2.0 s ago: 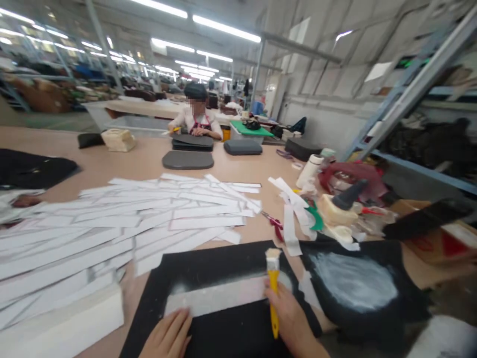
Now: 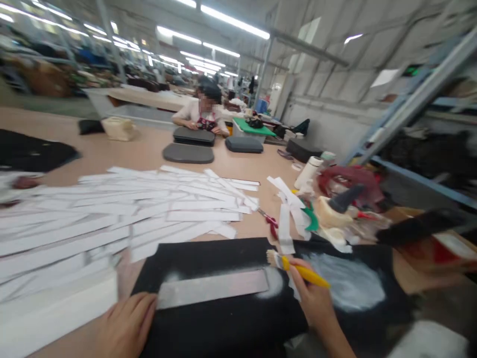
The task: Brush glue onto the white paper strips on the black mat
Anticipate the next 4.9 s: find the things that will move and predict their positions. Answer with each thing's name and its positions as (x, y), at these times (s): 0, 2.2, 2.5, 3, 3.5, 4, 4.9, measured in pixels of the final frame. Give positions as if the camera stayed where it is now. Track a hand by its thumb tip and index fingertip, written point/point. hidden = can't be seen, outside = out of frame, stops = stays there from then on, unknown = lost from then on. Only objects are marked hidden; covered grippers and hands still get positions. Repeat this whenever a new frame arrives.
yellow-handled glue brush: (297, 270) (111, 311) (176, 266) (271, 270) (269, 265) (269, 265) (253, 274)
white paper strip: hidden hidden (176, 283) (224, 286) (226, 289) (223, 289) (215, 291)
right hand: (293, 269)/(289, 263) (116, 319)/(94, 323) (143, 299)/(157, 272) (259, 283)/(260, 271) (260, 276)/(260, 264) (260, 277)/(259, 264) (253, 282)/(242, 269)

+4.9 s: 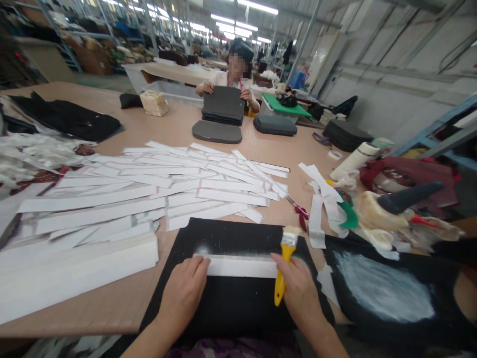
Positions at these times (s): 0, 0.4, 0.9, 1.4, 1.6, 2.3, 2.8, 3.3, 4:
yellow-handled glue brush: (284, 263) (293, 257) (364, 269) (318, 254) (221, 250) (193, 269) (200, 249) (304, 262) (328, 257)
left hand: (203, 270)/(208, 264) (211, 285)/(221, 274) unknown
right hand: (284, 271)/(272, 256) (287, 251)/(283, 256) (373, 266)/(362, 268) (317, 250)/(312, 249) (224, 248)/(221, 249) (192, 269)/(192, 267) (200, 248)/(203, 249) (301, 257)/(298, 259) (325, 254)/(320, 253)

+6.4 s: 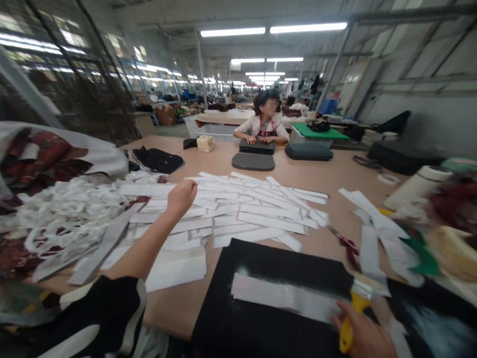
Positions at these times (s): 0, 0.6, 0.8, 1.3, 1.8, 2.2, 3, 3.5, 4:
yellow-handled glue brush: hidden (292, 313) (336, 325) (281, 285) (289, 264) (372, 294) (242, 278) (245, 278) (364, 307)
left hand: (193, 188)/(192, 188) (256, 311)/(264, 309) (238, 297)/(247, 295) (240, 313)/(248, 303) (237, 311)/(247, 302) (236, 311)/(246, 303) (253, 322)/(260, 306) (250, 323)/(260, 308) (245, 317)/(258, 307)

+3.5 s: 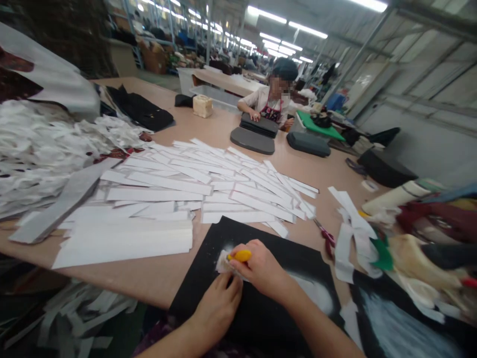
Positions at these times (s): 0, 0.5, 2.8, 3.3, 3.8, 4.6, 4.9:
yellow-handled glue brush: (236, 257) (339, 291) (189, 256) (279, 258) (332, 291) (321, 278) (322, 279)
white paper strip: hidden hidden hidden (253, 270) (278, 282) (268, 281) (266, 280)
right hand: (235, 257)/(236, 258) (342, 290)/(336, 290) (191, 261)/(180, 259) (249, 280)/(261, 251) (317, 294)/(316, 285) (306, 286)/(306, 272) (309, 287)/(308, 273)

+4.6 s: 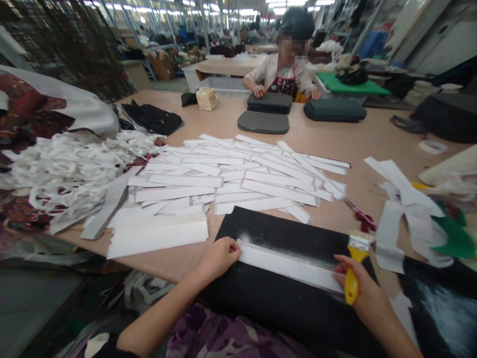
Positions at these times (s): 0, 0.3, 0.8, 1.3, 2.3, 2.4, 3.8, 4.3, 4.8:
yellow-handled glue brush: (355, 266) (356, 268) (357, 271) (350, 268) (380, 302) (423, 319) (248, 243) (278, 250) (381, 289)
left hand: (238, 251)/(238, 256) (237, 252)/(238, 256) (240, 251)/(236, 254) (240, 250)/(235, 255) (250, 276)/(259, 266) (251, 275)/(260, 265) (277, 289)/(272, 279) (271, 285)/(274, 278) (309, 285)/(314, 285)
right hand: (336, 276)/(335, 260) (340, 276)/(338, 261) (350, 281)/(341, 260) (352, 284)/(336, 259) (388, 299)/(374, 295) (403, 304)/(389, 300) (249, 240)/(252, 238) (285, 250)/(285, 248) (384, 284)/(375, 285)

